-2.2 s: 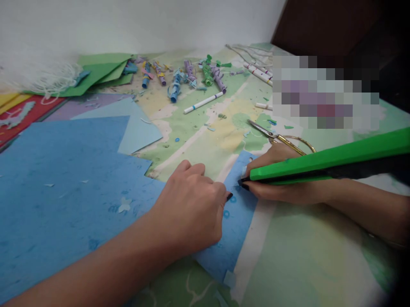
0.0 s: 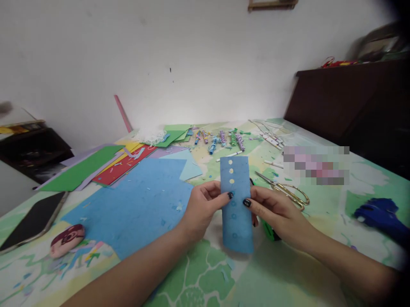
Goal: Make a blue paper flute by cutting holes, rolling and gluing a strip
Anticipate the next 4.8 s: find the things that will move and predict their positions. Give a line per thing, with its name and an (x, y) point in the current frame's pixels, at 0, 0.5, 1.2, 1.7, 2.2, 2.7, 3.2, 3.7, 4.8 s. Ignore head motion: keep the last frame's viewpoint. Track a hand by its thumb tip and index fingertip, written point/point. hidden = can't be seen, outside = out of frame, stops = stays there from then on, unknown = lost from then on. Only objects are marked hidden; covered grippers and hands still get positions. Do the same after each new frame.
blue paper strip with holes: (236, 203) (235, 208) (239, 214) (237, 214) (241, 210) (241, 209) (243, 219) (243, 217) (244, 211)
left hand: (234, 193)/(235, 193) (236, 198)/(235, 197) (240, 207)/(242, 201) (238, 207)/(240, 203) (239, 204)/(243, 200) (240, 203)/(237, 203) (240, 210)/(247, 200) (243, 210)/(247, 201) (238, 205)/(243, 207)
right hand: (247, 202)/(244, 210) (245, 207)/(245, 216) (246, 207)/(235, 209) (245, 207)/(234, 208) (248, 198)/(237, 196) (250, 200)/(240, 203) (249, 205)/(239, 207) (249, 205)/(251, 216) (252, 202)/(243, 208)

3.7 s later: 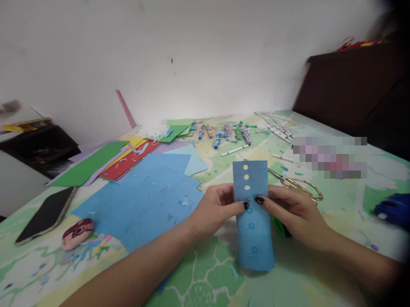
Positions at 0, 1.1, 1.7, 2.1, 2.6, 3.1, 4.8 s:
blue paper strip with holes: (253, 213) (255, 207) (254, 211) (253, 215) (254, 201) (252, 201) hidden
green utility knife: (279, 226) (279, 226) (279, 226) (279, 226) (279, 226) (279, 226) (314, 165)
left hand: (254, 206)/(257, 197) (248, 200)/(253, 203) (251, 204)/(252, 201) (250, 205)/(255, 201) (235, 187)/(226, 193) (234, 181)/(241, 189) unknown
right hand: (260, 201)/(262, 212) (264, 198)/(254, 203) (262, 198)/(249, 200) (260, 200)/(252, 208) (263, 192)/(256, 200) (260, 191)/(258, 202) (298, 155)/(283, 158)

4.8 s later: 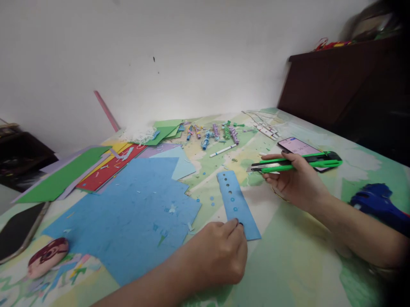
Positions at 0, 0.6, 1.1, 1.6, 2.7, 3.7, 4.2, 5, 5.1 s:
green utility knife: (296, 163) (285, 181) (284, 180) (285, 184) (291, 195) (299, 202) (286, 181) (289, 184) (290, 184)
right hand: (281, 154)/(267, 158) (247, 203)/(242, 197) (246, 202)/(240, 202) (248, 204)/(240, 205) (248, 207)/(249, 211) stops

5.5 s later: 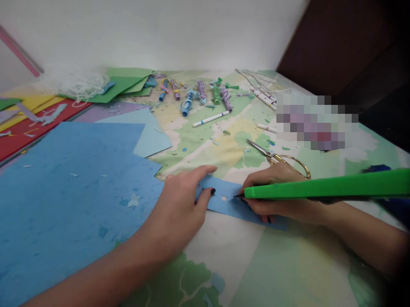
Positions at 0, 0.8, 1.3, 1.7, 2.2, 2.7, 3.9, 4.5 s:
blue paper strip with holes: (236, 202) (235, 202) (235, 202) (234, 203) (234, 204) (234, 205) (235, 210) (237, 212)
green utility knife: (330, 187) (322, 169) (325, 168) (328, 168) (326, 168) (328, 170) (334, 175) (329, 172)
left hand: (209, 189)/(216, 171) (217, 189)/(227, 188) (215, 189)/(227, 188) (217, 197)/(226, 192) (224, 195)/(231, 198) (224, 193)/(230, 198) (225, 195)/(239, 191) (230, 215)/(238, 202)
right hand: (253, 205)/(245, 205) (253, 198)/(246, 200) (253, 197)/(246, 200) (253, 198)/(246, 199) (254, 196)/(251, 201) (252, 195)/(248, 197) (251, 195)/(253, 198) (253, 195)/(248, 198)

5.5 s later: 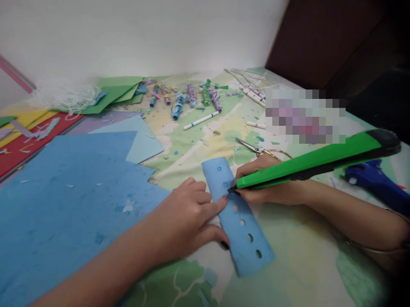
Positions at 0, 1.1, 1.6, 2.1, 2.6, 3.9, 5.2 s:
green utility knife: (315, 162) (321, 168) (308, 155) (313, 174) (317, 166) (308, 167) (319, 175)
left hand: (230, 237)/(231, 204) (242, 236)/(234, 201) (236, 219)/(231, 205) (226, 213)/(229, 197) (229, 213)/(230, 178) (212, 180)/(202, 187) (210, 192)/(201, 204)
right hand: (241, 190)/(241, 192) (243, 191)/(245, 193) (242, 193)/(245, 198) (241, 196)/(246, 199) (242, 195)/(245, 198) (247, 194)/(248, 198) (247, 193)/(253, 198)

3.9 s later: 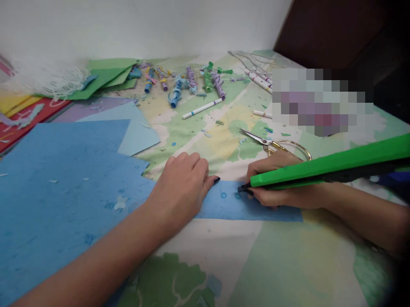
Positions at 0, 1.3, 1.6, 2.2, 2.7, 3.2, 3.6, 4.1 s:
blue paper strip with holes: (240, 201) (241, 202) (241, 210) (241, 209) (241, 209) (239, 210) (252, 200) (200, 141)
green utility knife: (333, 163) (348, 173) (353, 170) (338, 185) (340, 195) (371, 159) (354, 203) (280, 201)
left hand: (214, 176)/(203, 183) (212, 189)/(202, 202) (222, 211)/(216, 218) (225, 218)/(239, 207) (227, 225)/(243, 206) (221, 261)/(243, 212) (249, 264)/(255, 217) (185, 157)/(185, 152)
right hand: (254, 192)/(255, 196) (255, 192)/(261, 197) (257, 194)/(261, 200) (255, 188)/(262, 196) (258, 190)/(263, 199) (258, 185)/(264, 193) (278, 158)/(268, 157) (274, 155)/(258, 155)

